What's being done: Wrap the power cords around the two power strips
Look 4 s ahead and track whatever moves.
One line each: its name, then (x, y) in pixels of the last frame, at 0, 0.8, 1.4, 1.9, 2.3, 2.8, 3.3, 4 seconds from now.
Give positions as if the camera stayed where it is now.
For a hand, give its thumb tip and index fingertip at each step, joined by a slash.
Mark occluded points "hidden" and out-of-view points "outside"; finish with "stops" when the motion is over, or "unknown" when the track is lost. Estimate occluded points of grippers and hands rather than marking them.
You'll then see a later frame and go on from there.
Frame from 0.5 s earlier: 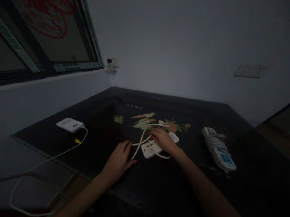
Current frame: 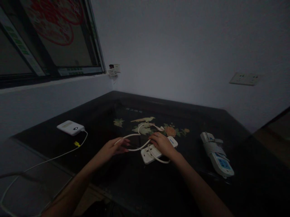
left hand: (124, 140)/(129, 143) (104, 130)/(106, 119) (137, 120)/(135, 116) (141, 123)/(143, 122) (141, 117)/(140, 113) (143, 99)/(143, 103) (151, 113)/(151, 112) (152, 121)/(150, 117)
right hand: (151, 141)/(148, 140) (149, 143)/(148, 143) (149, 143)/(147, 143) (149, 143)/(148, 143) (149, 143)/(148, 143) (149, 143)/(148, 143) (149, 143)/(148, 143) (163, 129)/(157, 128)

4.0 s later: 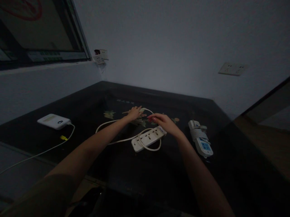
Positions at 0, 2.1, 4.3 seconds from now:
white power strip with cream cord: (149, 139) (151, 137) (143, 122)
left hand: (143, 112)/(142, 108) (140, 147)/(139, 138) (138, 132)/(135, 125)
right hand: (152, 118)/(147, 119) (163, 121)/(165, 119) (177, 148)/(179, 143)

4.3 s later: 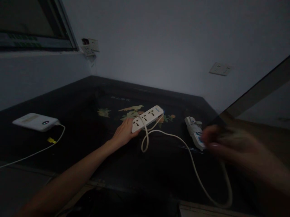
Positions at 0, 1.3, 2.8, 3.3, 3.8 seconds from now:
white power strip with cream cord: (146, 119) (152, 121) (144, 122) (146, 126) (156, 136)
right hand: (186, 143)/(186, 138) (190, 119)/(186, 115) (157, 186)/(142, 169) (181, 161)/(173, 152) (180, 165)/(170, 158)

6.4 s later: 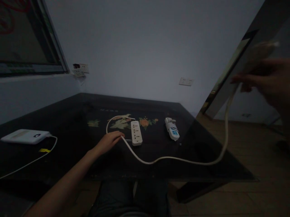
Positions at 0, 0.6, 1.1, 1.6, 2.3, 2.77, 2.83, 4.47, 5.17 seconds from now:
white power strip with cream cord: (136, 133) (136, 133) (136, 132) (135, 133) (136, 133) (136, 132) (136, 133) (133, 126) (132, 120)
left hand: (121, 137)/(124, 138) (127, 153)/(133, 153) (129, 157)/(134, 156) (128, 161)/(136, 159) (126, 176)/(130, 174) (147, 192)/(142, 194) (154, 196)/(150, 196) (135, 127)/(132, 117) unknown
right hand: (226, 73)/(233, 82) (157, 109)/(158, 108) (150, 121)/(152, 119) (160, 117)/(159, 118) (174, 145)/(172, 138) (162, 146)/(159, 140) (163, 145)/(159, 140) (145, 120)/(138, 119) (133, 125)/(129, 127)

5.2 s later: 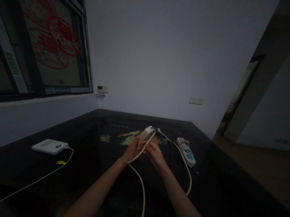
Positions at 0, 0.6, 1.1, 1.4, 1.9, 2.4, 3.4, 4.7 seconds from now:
white power strip with cream cord: (145, 138) (143, 137) (141, 135) (137, 131) (138, 156) (142, 174) (139, 173) (147, 181)
right hand: (147, 144)/(142, 145) (145, 144)/(141, 143) (139, 149)/(136, 149) (143, 149)/(136, 145) (147, 174)/(138, 165) (158, 173)/(150, 165) (159, 158)/(152, 162) (155, 180)/(153, 187)

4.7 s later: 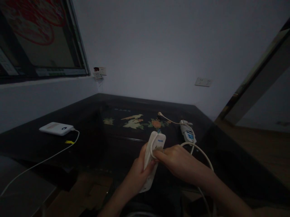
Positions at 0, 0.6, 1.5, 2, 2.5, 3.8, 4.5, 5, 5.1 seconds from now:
white power strip with cream cord: (152, 158) (152, 153) (148, 149) (149, 150) (152, 157) (147, 149) (150, 155) (149, 160) (147, 159)
left hand: (155, 159)/(151, 141) (155, 160)/(143, 137) (151, 156)/(145, 135) (152, 157)/(147, 135) (157, 161)/(151, 139) (151, 157)/(144, 135) (154, 161)/(150, 138) (153, 158)/(146, 139) (150, 156)/(143, 138)
right hand: (160, 157)/(159, 163) (154, 161)/(153, 163) (163, 145)/(157, 143) (158, 151)/(157, 158) (155, 155)/(157, 159) (163, 144)/(156, 145) (157, 152)/(154, 153) (154, 156)/(157, 162) (155, 156)/(158, 163)

